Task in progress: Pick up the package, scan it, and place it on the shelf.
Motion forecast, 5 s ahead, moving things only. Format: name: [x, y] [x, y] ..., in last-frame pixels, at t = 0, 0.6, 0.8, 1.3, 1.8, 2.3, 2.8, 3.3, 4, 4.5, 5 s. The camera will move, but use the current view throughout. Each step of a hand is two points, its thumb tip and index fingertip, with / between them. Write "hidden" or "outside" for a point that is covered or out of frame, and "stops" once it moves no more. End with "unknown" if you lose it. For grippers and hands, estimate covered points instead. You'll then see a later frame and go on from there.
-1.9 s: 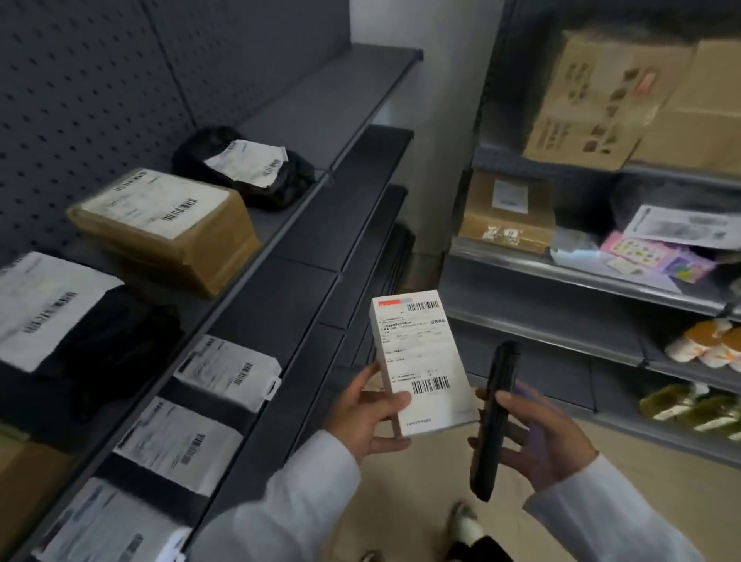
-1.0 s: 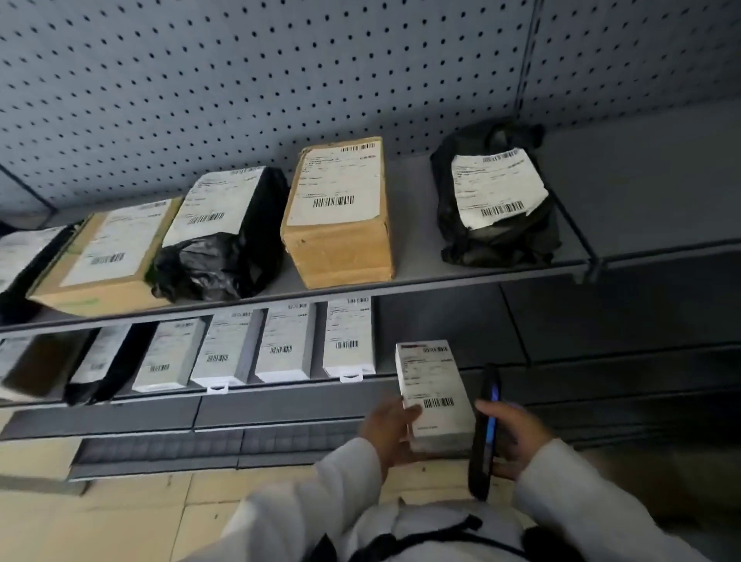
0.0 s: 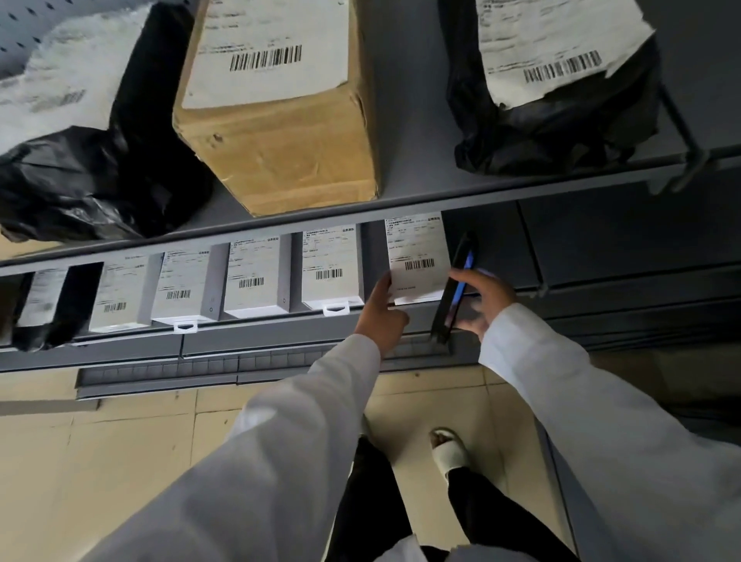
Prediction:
black handheld phone scanner: [453, 287] [456, 287] [458, 291] [387, 393] [58, 464] outside outside outside outside outside outside
left hand: [399, 322]/[398, 273] [398, 326]/[405, 275] [401, 323]/[392, 275] [318, 442]/[314, 396] [29, 479]/[34, 461] outside outside outside outside outside outside
right hand: [445, 274]/[450, 272] [452, 271]/[454, 273] [452, 275]/[457, 277] [378, 377]/[382, 374] [44, 464]/[40, 451] outside outside outside outside outside outside

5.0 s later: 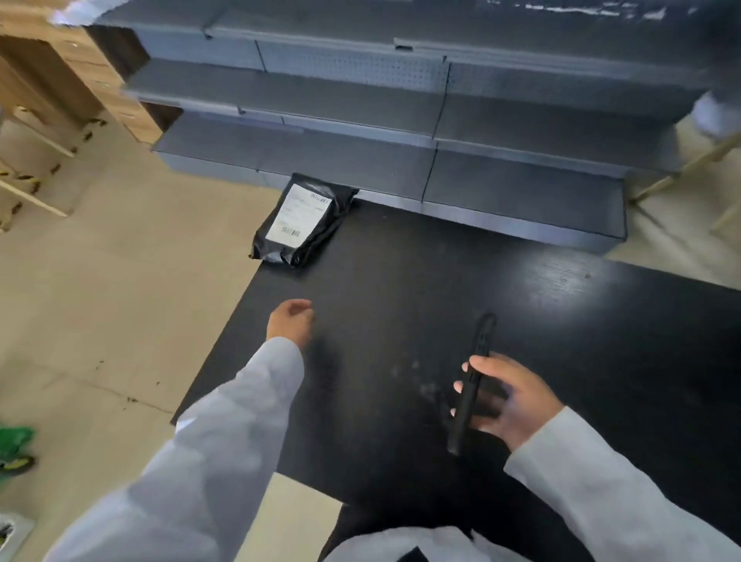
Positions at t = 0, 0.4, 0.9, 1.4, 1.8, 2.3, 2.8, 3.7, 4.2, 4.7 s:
black handheld phone scanner: [471, 384] [447, 321] [491, 359] outside outside outside outside outside outside outside
black plastic mailer with shipping label: [302, 220] [307, 215] [372, 297] [538, 482] [567, 518] [570, 516] [563, 512] [562, 539] outside outside
left hand: [308, 317]/[311, 308] [298, 237]/[292, 216] [363, 318]/[353, 291] [504, 515]/[515, 454] [516, 478]/[568, 468] [505, 503]/[519, 450] [505, 504]/[520, 450] [493, 520]/[506, 497] [547, 530]/[552, 522] outside
right hand: [465, 362]/[469, 358] [449, 302]/[454, 301] [489, 341]/[494, 340] [668, 546]/[656, 539] outside [562, 533]/[512, 546] [535, 557]/[480, 552] outside outside outside

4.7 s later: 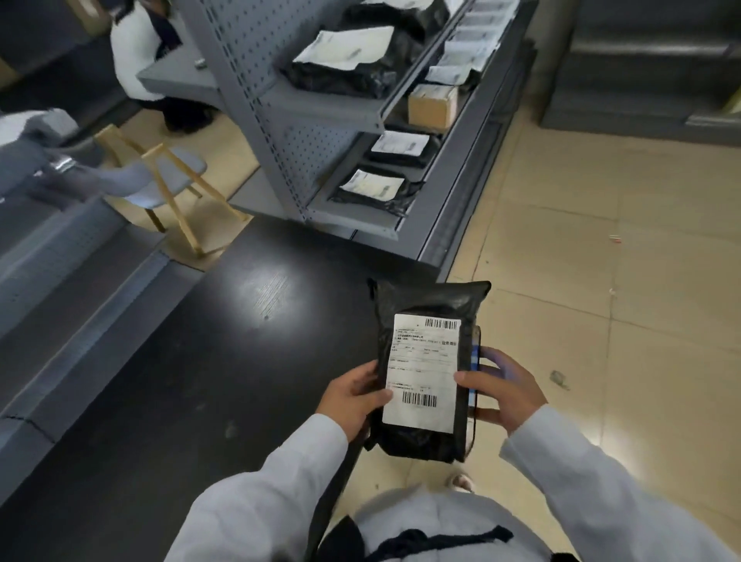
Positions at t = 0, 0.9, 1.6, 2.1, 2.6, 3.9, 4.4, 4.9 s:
black handheld phone scanner: [474, 388] [672, 142] outside outside outside outside outside outside
black plastic mailer with shipping label: [425, 370] [610, 164] [689, 63] [645, 16] outside outside [496, 3] outside
left hand: [391, 395]/[390, 364] [573, 159]/[580, 147] [663, 53]/[671, 42] [629, 14]/[630, 11] outside outside outside outside
right hand: [447, 382]/[459, 354] [681, 121]/[667, 128] outside outside outside outside outside outside

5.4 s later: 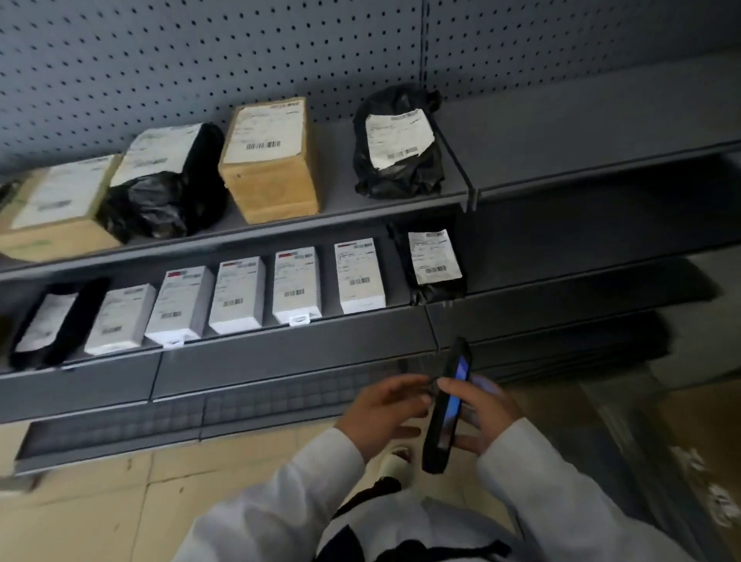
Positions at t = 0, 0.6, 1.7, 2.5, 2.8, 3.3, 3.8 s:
black handheld phone scanner: [447, 406] [298, 554] outside outside outside outside outside
left hand: [426, 403]/[431, 382] outside outside outside outside outside outside
right hand: [434, 383]/[439, 373] [277, 541]/[283, 531] outside outside outside outside outside

